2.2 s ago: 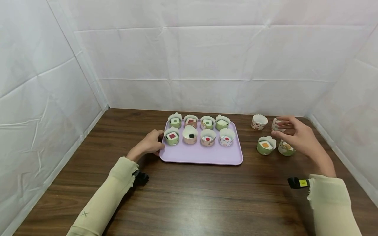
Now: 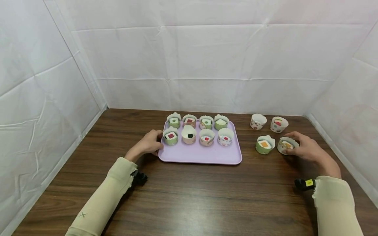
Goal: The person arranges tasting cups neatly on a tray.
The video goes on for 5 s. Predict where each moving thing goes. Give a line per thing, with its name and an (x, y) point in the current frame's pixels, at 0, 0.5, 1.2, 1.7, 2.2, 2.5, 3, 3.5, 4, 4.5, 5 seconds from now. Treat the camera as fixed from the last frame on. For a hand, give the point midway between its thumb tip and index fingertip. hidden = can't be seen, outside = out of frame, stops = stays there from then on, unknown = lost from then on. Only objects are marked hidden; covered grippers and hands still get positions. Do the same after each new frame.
green paper cup with orange-centered sushi: (287, 146) (289, 145) (294, 143) (296, 139) (289, 136) (280, 136) (265, 139) (252, 142) (237, 147) (222, 149) (203, 150)
right hand: (282, 142) (284, 141) (288, 139) (289, 135) (281, 132) (272, 133) (259, 136) (247, 141) (233, 146) (219, 148) (200, 149)

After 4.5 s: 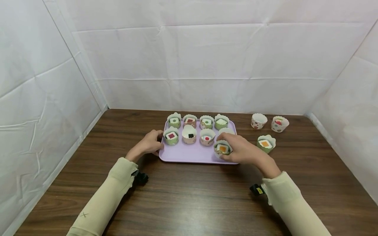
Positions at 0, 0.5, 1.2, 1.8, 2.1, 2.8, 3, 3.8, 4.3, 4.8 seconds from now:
green paper cup with orange-centered sushi: (223, 149) (203, 150) (179, 151) (171, 151) stops
right hand: (219, 148) (200, 148) (179, 148) (173, 147) (171, 148) (171, 147) (173, 146) (189, 143) (213, 138) (237, 135)

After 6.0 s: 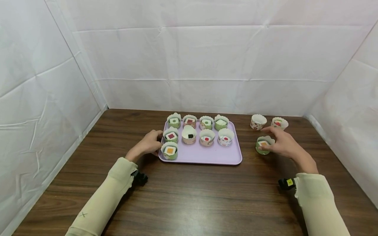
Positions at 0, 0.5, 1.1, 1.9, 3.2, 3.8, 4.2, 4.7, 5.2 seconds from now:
green paper cup with orange-centered sushi: (265, 146) (265, 146) (265, 145) (265, 145) (266, 141) (256, 142) (251, 142) (243, 143) (234, 144)
right hand: (258, 138) (258, 140) (259, 142) (259, 141) (259, 138) (251, 140) (246, 140) (238, 142) (230, 144)

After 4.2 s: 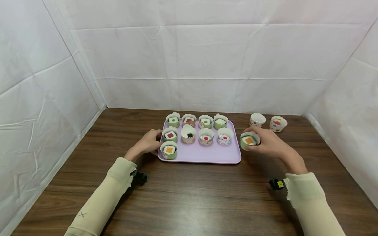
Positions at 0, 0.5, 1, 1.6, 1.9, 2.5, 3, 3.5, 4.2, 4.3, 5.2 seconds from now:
green paper cup with orange-centered sushi: (250, 141) (242, 142) (233, 143) (223, 146) (214, 148) (197, 150) (190, 149) stops
right hand: (245, 139) (237, 142) (229, 143) (219, 146) (210, 148) (194, 148) (189, 147) (186, 148) (186, 147) (187, 147) (197, 135)

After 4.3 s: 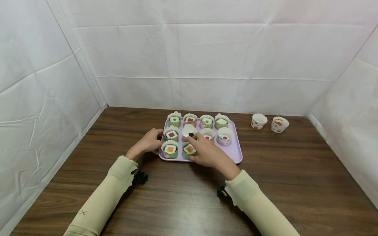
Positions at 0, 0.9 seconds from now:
right hand: (188, 147) (199, 134)

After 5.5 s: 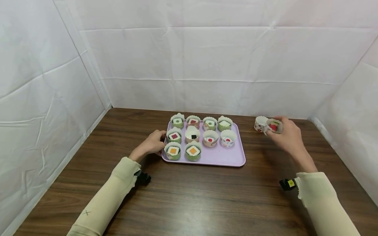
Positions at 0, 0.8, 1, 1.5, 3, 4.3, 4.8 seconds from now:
white patterned paper cup with red-topped sushi: (273, 127) (257, 134) (251, 136) (236, 141) (213, 151) stops
right hand: (270, 124) (254, 131) (249, 133) (233, 139) (210, 148) stops

